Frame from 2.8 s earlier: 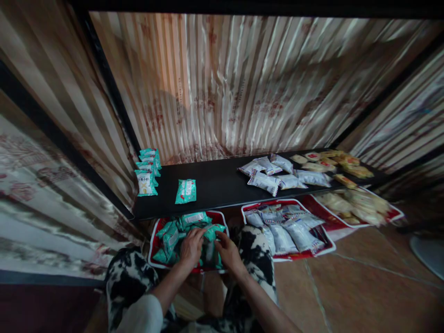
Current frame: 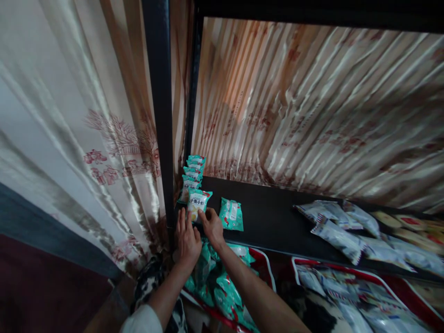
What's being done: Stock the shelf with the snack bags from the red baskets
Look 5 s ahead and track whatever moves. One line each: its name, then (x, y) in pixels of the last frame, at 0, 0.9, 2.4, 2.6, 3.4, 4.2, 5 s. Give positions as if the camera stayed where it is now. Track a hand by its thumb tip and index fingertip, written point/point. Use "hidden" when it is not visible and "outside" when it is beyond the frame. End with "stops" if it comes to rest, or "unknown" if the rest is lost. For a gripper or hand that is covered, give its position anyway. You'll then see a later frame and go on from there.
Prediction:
teal snack bag: (197, 203) (187, 202) (186, 203) (186, 203) (185, 204) stops
teal snack bag: (231, 214) (231, 214) (231, 214) (231, 214) (231, 214) (235, 225) (234, 201)
left hand: (193, 228)/(190, 211) (190, 220)/(187, 210) (191, 221)/(188, 205) (191, 221)/(187, 204) (192, 222)/(188, 206) (217, 244)/(221, 224) (227, 200)/(226, 198)
right hand: (201, 210)/(203, 211) (191, 208)/(194, 208) (206, 183)/(200, 183) unknown

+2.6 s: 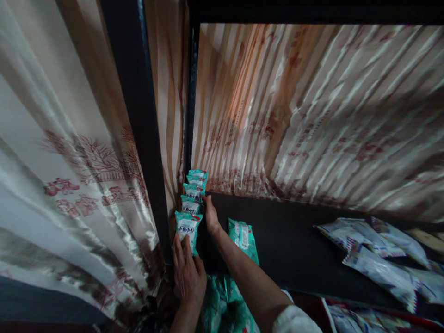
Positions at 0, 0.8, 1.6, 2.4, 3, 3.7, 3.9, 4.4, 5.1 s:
teal snack bag: (243, 240) (243, 240) (249, 261) (245, 228) (227, 195) (217, 186) stops
left hand: (193, 256)/(187, 235) (194, 259)/(189, 237) (227, 290)/(230, 259) (236, 226)/(234, 222) (223, 212)/(222, 203) (219, 202)/(216, 196) (217, 201)/(214, 195) (216, 201)/(214, 196) (230, 237)/(234, 231)

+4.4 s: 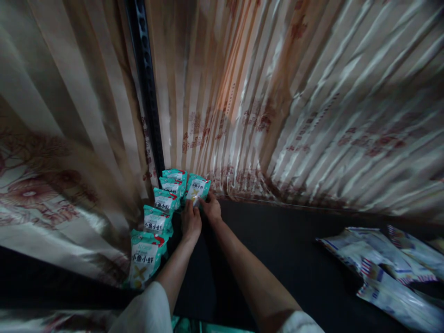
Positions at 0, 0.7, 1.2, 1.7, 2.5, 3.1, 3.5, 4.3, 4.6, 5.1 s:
teal snack bag: outside outside outside outside outside outside (218, 248) (200, 209) (195, 197) (194, 195)
left hand: (194, 208)/(193, 201) (202, 264)/(209, 254) outside unknown
right hand: (200, 198)/(203, 194) (226, 251)/(222, 241) outside outside unknown

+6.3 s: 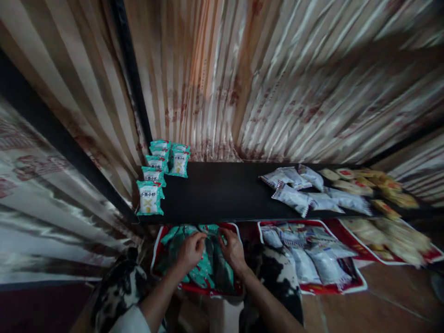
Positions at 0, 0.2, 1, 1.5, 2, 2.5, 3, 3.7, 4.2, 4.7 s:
teal snack bag: (210, 230) (210, 230) (218, 260) (210, 246) (202, 221) (194, 188) (180, 169) (177, 168) stops
left hand: (201, 239)/(208, 238) (205, 264)/(213, 262) (208, 268)/(206, 244) (200, 253)/(195, 237) (197, 230)/(192, 220) (187, 198)/(185, 191) (183, 190)/(180, 180) (178, 186)/(176, 178) stops
right hand: (220, 235)/(217, 228) (223, 237)/(220, 226) (233, 255)/(220, 245) (223, 239)/(231, 217) (208, 231)/(207, 220) (198, 196)/(198, 191) (184, 177)/(187, 173) (180, 176)/(184, 168) unknown

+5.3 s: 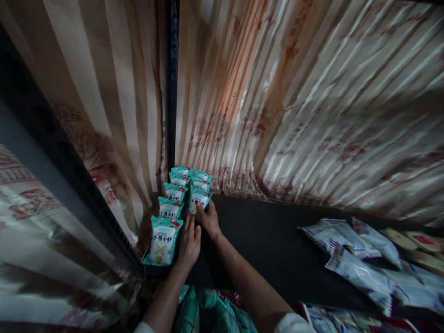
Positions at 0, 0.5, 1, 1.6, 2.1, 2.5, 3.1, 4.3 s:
teal snack bag: hidden hidden hidden outside outside outside outside (217, 256)
left hand: (197, 226)/(196, 216) (197, 226)/(195, 215) (198, 231)/(194, 218) outside outside unknown
right hand: (199, 203)/(201, 197) (198, 204)/(201, 198) (200, 209)/(209, 199) outside outside outside outside (225, 264)/(223, 253)

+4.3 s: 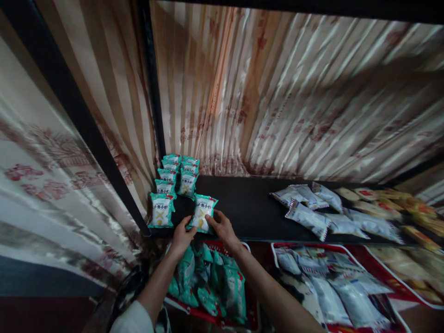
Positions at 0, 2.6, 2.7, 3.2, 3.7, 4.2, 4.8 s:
teal snack bag: (203, 213) (187, 192) stops
teal snack bag: hidden hidden hidden (215, 300) (218, 300) (222, 301) (223, 276)
left hand: (196, 226)/(192, 215) (188, 212)/(186, 200) (187, 214)/(187, 203) (216, 291)/(224, 277) unknown
right hand: (207, 214)/(207, 211) (209, 179)/(199, 179) (215, 193)/(207, 192) (230, 275)/(226, 275) (236, 288)/(229, 282) (233, 314)/(228, 287) (234, 274)/(227, 272)

